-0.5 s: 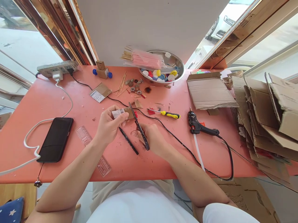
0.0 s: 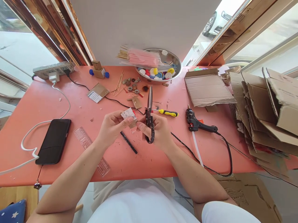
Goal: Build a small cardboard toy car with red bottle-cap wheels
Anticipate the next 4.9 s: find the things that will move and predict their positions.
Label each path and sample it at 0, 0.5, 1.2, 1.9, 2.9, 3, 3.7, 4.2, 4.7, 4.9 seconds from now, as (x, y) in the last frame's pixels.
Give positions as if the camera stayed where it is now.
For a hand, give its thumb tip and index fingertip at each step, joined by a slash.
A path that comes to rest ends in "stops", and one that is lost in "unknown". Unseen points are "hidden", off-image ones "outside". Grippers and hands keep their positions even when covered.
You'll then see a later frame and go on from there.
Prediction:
black-handled scissors: (149, 115) (137, 131) (136, 130) (135, 130) (135, 131) (135, 131) (135, 131) (135, 130) (149, 113) (145, 115)
cardboard piece with white label: (129, 116) (122, 111) (121, 113) (119, 111) (118, 112) (118, 112) (122, 114) (122, 115) (121, 111) (126, 116)
left hand: (142, 119)/(131, 123) (132, 113)/(122, 114) (129, 116)/(120, 117) (128, 115)/(118, 118) (130, 113)/(116, 116) (129, 113)/(116, 116) (132, 116)/(120, 118) (133, 117)/(122, 119) (132, 110)/(124, 117) (135, 112)/(130, 121)
right hand: (128, 121)/(138, 125) (122, 134)/(135, 136) (129, 133)/(137, 139) (128, 133)/(136, 141) (126, 133)/(135, 141) (126, 133)/(134, 141) (127, 133)/(133, 140) (119, 132)/(130, 139) (134, 113)/(145, 125) (126, 121)/(140, 125)

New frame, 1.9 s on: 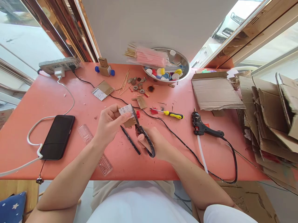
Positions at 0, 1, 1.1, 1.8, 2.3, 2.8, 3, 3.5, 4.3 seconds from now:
black-handled scissors: (142, 131) (141, 132) (141, 132) (141, 132) (141, 130) (156, 114) (152, 116) (155, 109) hidden
cardboard piece with white label: (126, 111) (125, 111) (125, 111) (128, 114) (128, 115) (127, 111) (133, 116) (112, 106) (116, 109)
left hand: (135, 115)/(124, 117) (137, 113)/(122, 115) (137, 113)/(122, 116) (139, 116)/(126, 118) (140, 118)/(128, 119) (140, 111)/(129, 116) (144, 113)/(136, 121) (122, 102)/(112, 109) (131, 109)/(125, 105)
right hand: (136, 134)/(140, 142) (134, 135)/(139, 142) (134, 134)/(139, 142) (135, 134)/(137, 141) (125, 132)/(134, 139) (142, 114)/(150, 126) (134, 121)/(145, 126) (140, 107)/(150, 115) unknown

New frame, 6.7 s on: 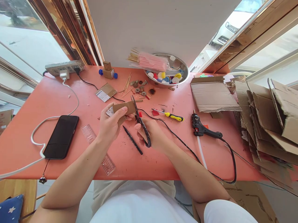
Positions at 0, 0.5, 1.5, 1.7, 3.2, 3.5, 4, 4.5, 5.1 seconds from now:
black-handled scissors: (140, 122) (154, 107) (149, 125) (149, 126) (156, 108) (153, 118) (158, 109) (155, 110) (154, 110)
cardboard piece with white label: (111, 111) (122, 114) (118, 111) (118, 111) (122, 114) (122, 113) (120, 113) (124, 116) (123, 116)
plain brown cardboard piece: (124, 109) (133, 115) (130, 115) (130, 116) (137, 115) (137, 111) (134, 110) (136, 114) (135, 114)
left hand: (133, 108)/(117, 111) (141, 116)/(132, 115) (135, 114)/(131, 115) (133, 113)/(130, 115) (144, 113)/(132, 117) (142, 109)/(133, 117) (138, 112)/(134, 113) (141, 115)/(139, 117) (138, 114)/(137, 116)
right hand: (125, 122)/(133, 131) (134, 112)/(141, 116) (139, 130)/(149, 132) (140, 130)/(149, 133) (135, 113)/(140, 115) (145, 114)/(139, 114) (136, 110)/(141, 112) (136, 111)/(144, 116) (134, 113)/(144, 117)

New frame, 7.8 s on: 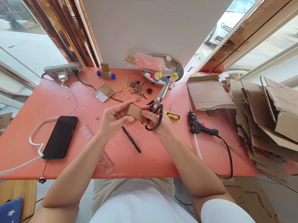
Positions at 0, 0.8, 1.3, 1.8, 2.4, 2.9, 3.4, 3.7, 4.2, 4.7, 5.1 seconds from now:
black-handled scissors: (158, 105) (152, 113) (144, 118) (140, 120) (140, 120) (139, 120) (139, 119) (140, 119) (140, 116) (160, 107) (164, 105)
plain brown cardboard piece: (136, 112) (135, 115) (124, 103) (124, 103) (124, 103) (123, 103) (123, 103) (126, 104) (124, 104) (129, 106) (135, 113)
left hand: (136, 117)/(135, 102) (140, 117)/(135, 114) (126, 103)/(119, 106) (126, 102)/(117, 106) (127, 102)/(119, 105) (126, 101)/(117, 106) (126, 102)/(118, 106) (128, 103)/(120, 107) (127, 102)/(120, 105) (131, 105)/(125, 110) (141, 112)/(134, 115)
right hand: (136, 112)/(142, 113) (134, 112)/(135, 113) (130, 118)/(132, 120) (131, 124)/(123, 123) (133, 124)/(120, 124) (128, 122)/(126, 128) (123, 119)/(128, 127) (123, 117)/(128, 128) (126, 118)/(135, 125) (160, 109)/(161, 107) (137, 113)/(136, 115)

